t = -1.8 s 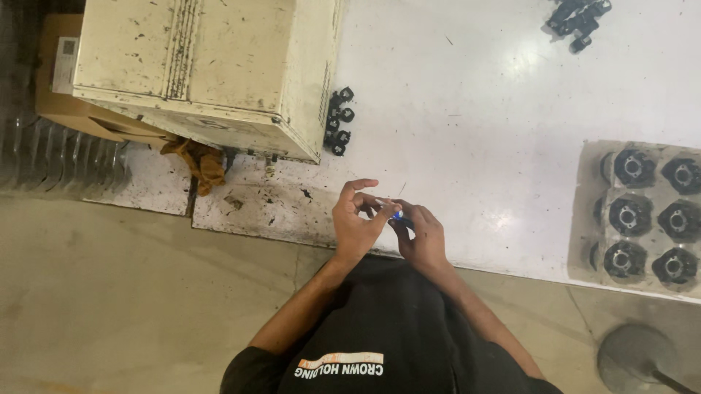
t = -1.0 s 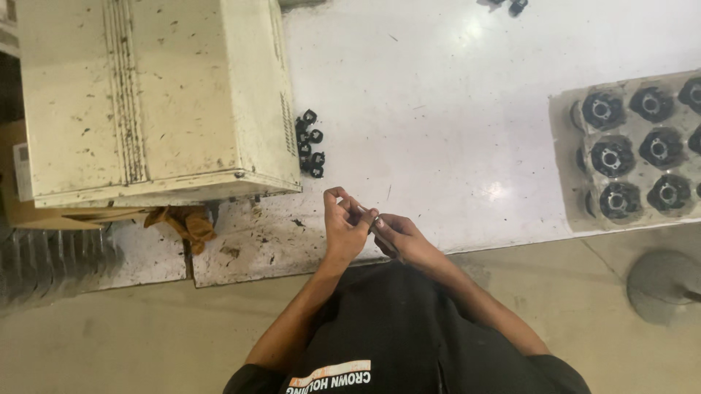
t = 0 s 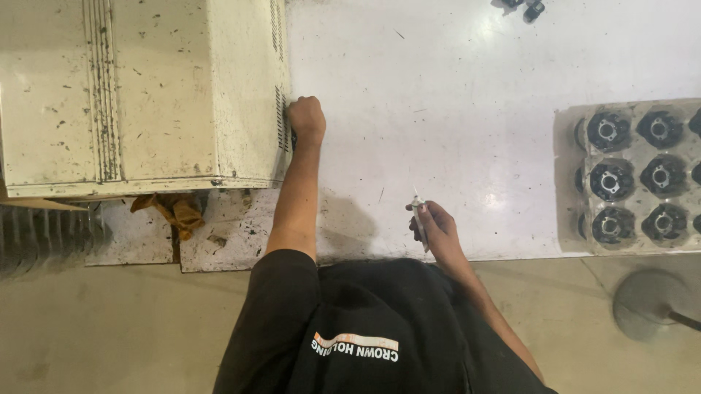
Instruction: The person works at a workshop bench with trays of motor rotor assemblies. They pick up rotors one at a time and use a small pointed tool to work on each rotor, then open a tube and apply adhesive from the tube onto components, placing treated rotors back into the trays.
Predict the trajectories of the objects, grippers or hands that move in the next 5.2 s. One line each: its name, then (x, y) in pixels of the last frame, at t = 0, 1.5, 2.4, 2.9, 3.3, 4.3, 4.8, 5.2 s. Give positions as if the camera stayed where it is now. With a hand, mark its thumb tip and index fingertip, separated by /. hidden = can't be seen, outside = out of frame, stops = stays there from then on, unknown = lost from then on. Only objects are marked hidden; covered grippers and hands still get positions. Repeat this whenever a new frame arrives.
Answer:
white and blue adhesive tube with nozzle: (421, 223) (394, 212) (357, 223) (338, 221) (345, 228) (258, 236) (190, 224) (176, 214)
dirty orange rag: (175, 210) (175, 210) (174, 192) (177, 191) (166, 203) stops
left hand: (312, 103)/(314, 108) (263, 218)/(263, 214) (189, 186)/(175, 177) (219, 208)/(210, 205) (241, 229)/(229, 214) outside outside outside
right hand: (422, 205)/(408, 211) (391, 194)/(382, 201) (353, 206)/(348, 212) (331, 205)/(328, 211) (337, 211)/(333, 216) (261, 249)/(256, 229) (194, 236)/(196, 220) (181, 227)/(182, 208)

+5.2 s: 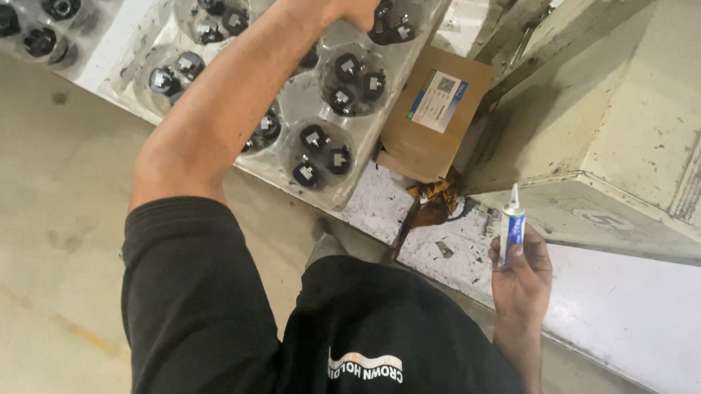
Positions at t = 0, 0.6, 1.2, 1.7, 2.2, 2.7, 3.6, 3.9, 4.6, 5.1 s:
white and blue adhesive tube with nozzle: (513, 232) (385, 186) (325, 204) (317, 205) (328, 218) (311, 206) (300, 194) (296, 201) (294, 185) (284, 176)
small black cylindrical component with label: hidden (223, 95) (236, 109) (240, 118) (241, 120) (237, 117) (238, 111) (231, 112) (228, 114) (225, 117)
left hand: (341, 29)/(354, 15) (247, 118)/(235, 75) (239, 132)/(241, 90) (242, 144)/(248, 98) (240, 145)/(251, 98) (237, 142)/(247, 95) (240, 137)/(247, 93) (232, 136)/(248, 95) (219, 131)/(250, 103) (211, 127)/(252, 111)
right hand: (518, 248)/(525, 231) (378, 204)/(405, 198) (334, 209)/(348, 227) (331, 214)/(336, 233) (342, 233)/(350, 252) (309, 226)/(333, 243) (278, 227)/(321, 233) (292, 218)/(311, 236) (293, 188)/(317, 223) (276, 187)/(304, 215)

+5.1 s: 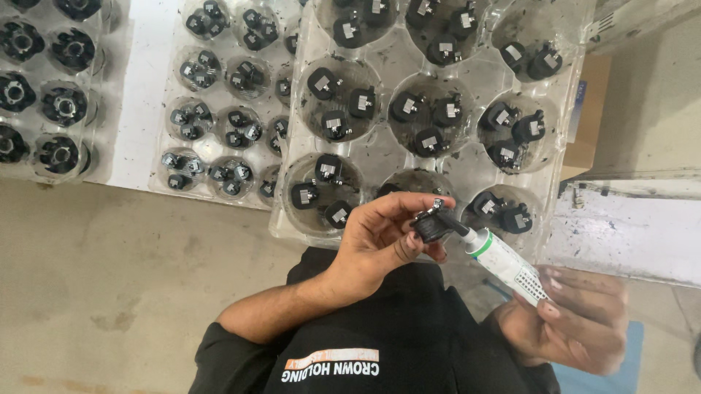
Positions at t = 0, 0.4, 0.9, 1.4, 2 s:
white and blue adhesive tube with nozzle: (506, 265) (505, 271) (636, 285) (671, 269) (684, 241)
small black cylindrical component with label: (432, 224) (430, 228) (468, 128) (502, 25) (521, 19)
left hand: (418, 239)/(439, 202) (406, 237)/(437, 209) (455, 157)/(461, 106) (484, 20)/(498, 6) (502, 67)/(479, 48)
right hand: (526, 288)/(552, 303) (535, 294)/(552, 308) (659, 300)/(692, 325) (696, 289)/outside outside

